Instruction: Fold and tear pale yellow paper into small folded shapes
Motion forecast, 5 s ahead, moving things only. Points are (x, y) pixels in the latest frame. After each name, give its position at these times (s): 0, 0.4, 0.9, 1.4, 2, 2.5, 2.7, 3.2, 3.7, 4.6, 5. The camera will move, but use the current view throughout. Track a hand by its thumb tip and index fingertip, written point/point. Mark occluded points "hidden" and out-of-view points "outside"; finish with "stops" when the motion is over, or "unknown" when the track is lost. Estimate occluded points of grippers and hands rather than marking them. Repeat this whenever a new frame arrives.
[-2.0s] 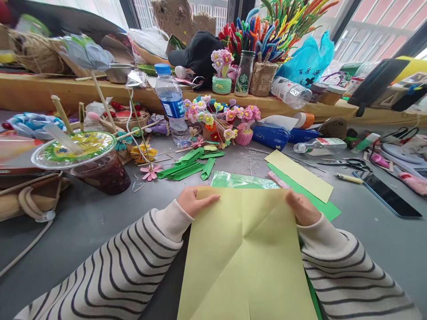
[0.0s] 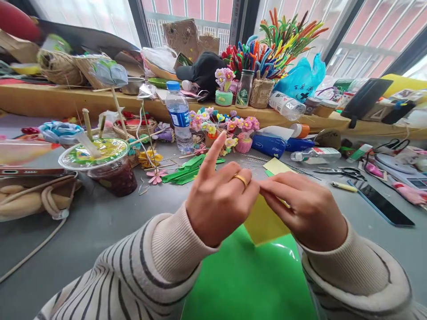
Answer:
pale yellow square paper: (264, 222) (255, 173) (247, 181) (247, 175) (257, 168) (250, 177) (247, 175) (245, 183) (244, 172) (246, 168) (255, 179)
left hand: (256, 182)/(262, 189) (227, 165)/(232, 170) (232, 174)/(238, 177) (222, 164)/(231, 160) (231, 172)/(232, 175) (232, 176)/(231, 178) (220, 168)/(220, 167) (241, 183)/(242, 181) (211, 168)/(215, 166) (223, 162)/(223, 163) (232, 172)/(231, 172)
right hand: (265, 190)/(257, 190) (295, 176)/(286, 170) (258, 174)/(254, 178) (267, 171)/(264, 176) (289, 166)/(283, 163) (265, 172)/(262, 176) (280, 168)/(275, 170) (261, 175)/(253, 181) (281, 170)/(273, 173) unknown

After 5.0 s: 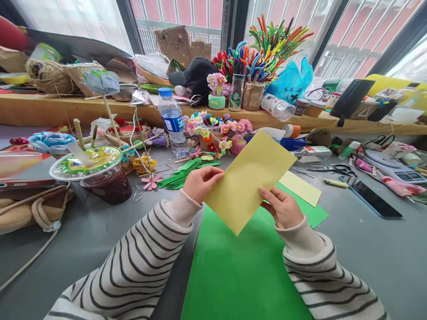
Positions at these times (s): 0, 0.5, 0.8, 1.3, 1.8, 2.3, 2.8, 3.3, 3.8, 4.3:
pale yellow square paper: (250, 180) (265, 183) (264, 196) (246, 203) (238, 205) (238, 212) (238, 217) (238, 224) stops
left hand: (227, 175)/(226, 175) (266, 224)/(242, 171) (268, 218)/(251, 178) (229, 199)/(230, 195) (216, 203)/(213, 207) (218, 207)/(216, 202) stops
right hand: (263, 188)/(259, 187) (263, 194)/(263, 189) (267, 205)/(262, 197) (270, 193)/(266, 191) (267, 198)/(264, 199) (265, 202)/(262, 201) stops

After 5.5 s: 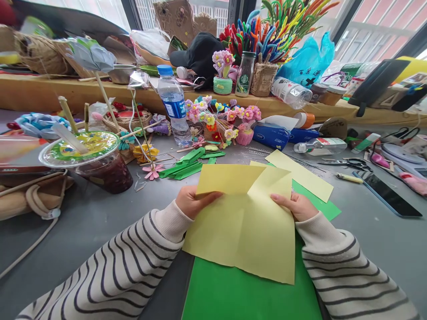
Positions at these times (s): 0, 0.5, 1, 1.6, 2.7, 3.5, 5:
pale yellow square paper: (243, 216) (243, 217) (244, 207) (246, 205) (246, 201) (247, 192) (245, 189)

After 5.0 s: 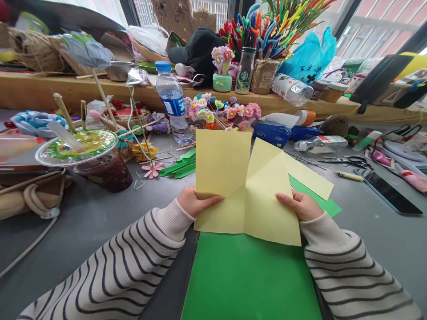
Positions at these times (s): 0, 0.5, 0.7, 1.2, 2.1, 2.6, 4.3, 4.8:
left hand: (224, 200)/(222, 195) (224, 200)/(224, 195) (224, 200)/(223, 193) (225, 204)/(222, 198) (224, 201)/(222, 196) (224, 198)/(221, 194) (220, 192)/(218, 197) (226, 207)/(224, 200)

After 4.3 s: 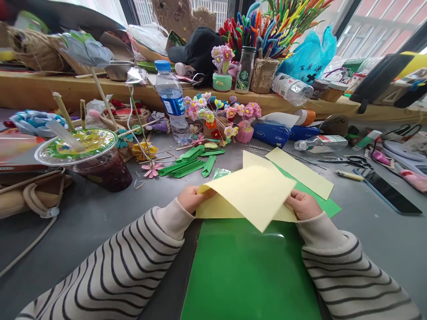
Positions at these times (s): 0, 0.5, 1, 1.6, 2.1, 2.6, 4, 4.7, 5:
pale yellow square paper: (247, 190) (244, 187) (244, 180) (245, 179) (246, 170) (256, 198) (244, 181) (244, 177) (243, 174)
left hand: (220, 191)/(218, 197) (225, 206)/(223, 199) (223, 195)/(220, 192) (221, 196)/(219, 192) (220, 198)/(220, 195) (219, 197)/(219, 196) (225, 199)/(220, 193) stops

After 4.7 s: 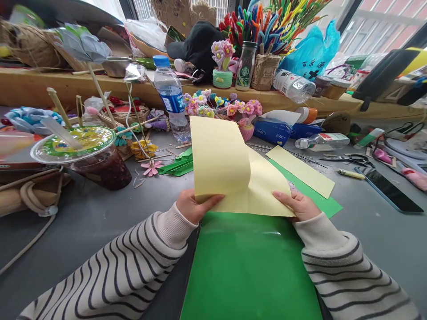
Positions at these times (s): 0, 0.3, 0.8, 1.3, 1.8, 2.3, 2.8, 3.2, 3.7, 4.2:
pale yellow square paper: (244, 176) (243, 173) (242, 169) (240, 166) (241, 173) stops

